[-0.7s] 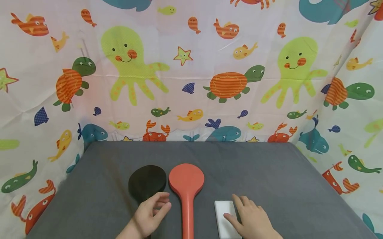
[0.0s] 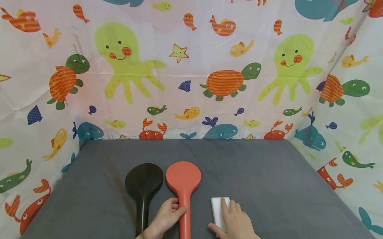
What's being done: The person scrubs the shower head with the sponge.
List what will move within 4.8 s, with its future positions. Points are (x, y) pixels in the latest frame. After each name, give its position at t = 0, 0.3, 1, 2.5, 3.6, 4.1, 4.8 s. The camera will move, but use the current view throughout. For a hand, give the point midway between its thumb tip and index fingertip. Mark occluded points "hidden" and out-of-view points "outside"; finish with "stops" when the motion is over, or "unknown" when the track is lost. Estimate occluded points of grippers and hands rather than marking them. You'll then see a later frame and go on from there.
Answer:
red shower head: (184, 187) (183, 187) (201, 174) (203, 183) (197, 186) (200, 181) (195, 165)
white sponge: (220, 212) (219, 212) (196, 192) (215, 146) (199, 168) (205, 151) (196, 184)
left hand: (187, 203) (191, 207) (197, 209) (201, 207) (199, 207) (199, 207) (194, 202)
right hand: (216, 211) (217, 210) (198, 200) (214, 154) (203, 179) (208, 164) (202, 192)

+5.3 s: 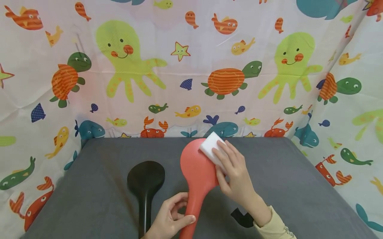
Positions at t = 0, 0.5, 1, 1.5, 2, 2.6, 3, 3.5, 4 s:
red shower head: (198, 174) (187, 168) (194, 172) (198, 174) (187, 167) (190, 170) (186, 165) (203, 180) (187, 167)
white sponge: (214, 148) (202, 170) (211, 155) (209, 153) (202, 167) (217, 149) (197, 175) (225, 146) (212, 175)
left hand: (196, 202) (193, 198) (194, 199) (195, 200) (193, 198) (191, 198) (189, 197) (195, 206) (190, 196)
right hand: (215, 159) (208, 180) (214, 168) (214, 166) (208, 178) (217, 161) (203, 183) (230, 149) (214, 172)

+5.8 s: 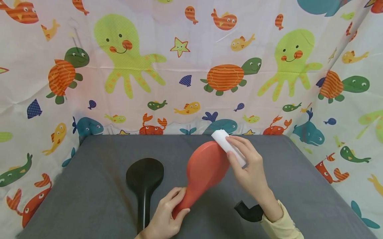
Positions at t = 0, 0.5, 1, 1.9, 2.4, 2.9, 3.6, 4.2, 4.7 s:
red shower head: (203, 175) (201, 175) (201, 176) (199, 178) (195, 185) (197, 182) (197, 180) (190, 162) (187, 167)
white sponge: (227, 145) (227, 146) (229, 147) (212, 149) (199, 161) (207, 152) (208, 149) (186, 186) (203, 169)
left hand: (194, 198) (189, 196) (186, 195) (186, 196) (187, 196) (186, 196) (187, 195) (186, 190) (185, 188)
right hand: (228, 146) (227, 146) (228, 146) (213, 155) (201, 172) (204, 168) (206, 163) (194, 193) (204, 177)

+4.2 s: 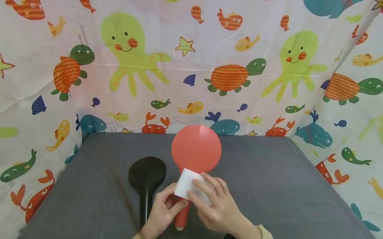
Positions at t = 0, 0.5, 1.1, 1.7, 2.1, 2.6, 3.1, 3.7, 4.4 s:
red shower head: (194, 161) (191, 167) (195, 173) (199, 182) (193, 174) (197, 177) (187, 168) (190, 173) (194, 175)
white sponge: (191, 186) (208, 169) (212, 173) (208, 157) (208, 164) (207, 150) (195, 172) (211, 158) (206, 147)
left hand: (190, 189) (189, 188) (190, 196) (195, 203) (192, 195) (196, 203) (193, 198) (192, 197) (196, 200)
right hand: (198, 192) (209, 177) (208, 178) (210, 166) (210, 168) (206, 159) (198, 176) (209, 163) (204, 156)

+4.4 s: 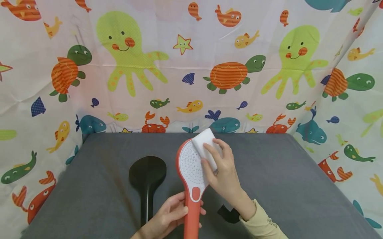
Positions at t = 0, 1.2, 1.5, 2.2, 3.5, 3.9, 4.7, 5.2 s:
red shower head: (193, 174) (180, 162) (179, 160) (175, 159) (170, 161) (174, 165) (174, 165) (169, 162)
white sponge: (206, 145) (184, 191) (183, 187) (182, 182) (187, 206) (197, 181) (197, 178) (178, 210)
left hand: (196, 199) (183, 184) (182, 184) (180, 180) (178, 180) (182, 184) (181, 182) (176, 179)
right hand: (203, 155) (190, 201) (187, 198) (187, 194) (193, 211) (195, 187) (195, 182) (182, 218)

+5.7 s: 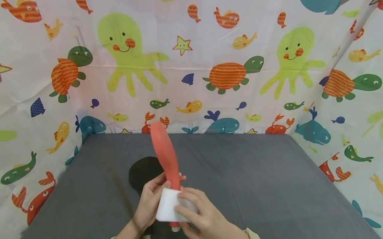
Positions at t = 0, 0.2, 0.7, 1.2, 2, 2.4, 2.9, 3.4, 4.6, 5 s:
white sponge: (172, 206) (173, 225) (184, 172) (175, 206) (174, 217) (182, 173) (178, 206) (179, 195) (185, 211) (195, 178)
left hand: (175, 175) (175, 174) (182, 183) (177, 179) (173, 175) (176, 178) (172, 175) (173, 176) (168, 174) (176, 181)
right hand: (179, 215) (180, 232) (187, 185) (181, 214) (180, 221) (185, 185) (185, 211) (185, 204) (188, 214) (195, 178)

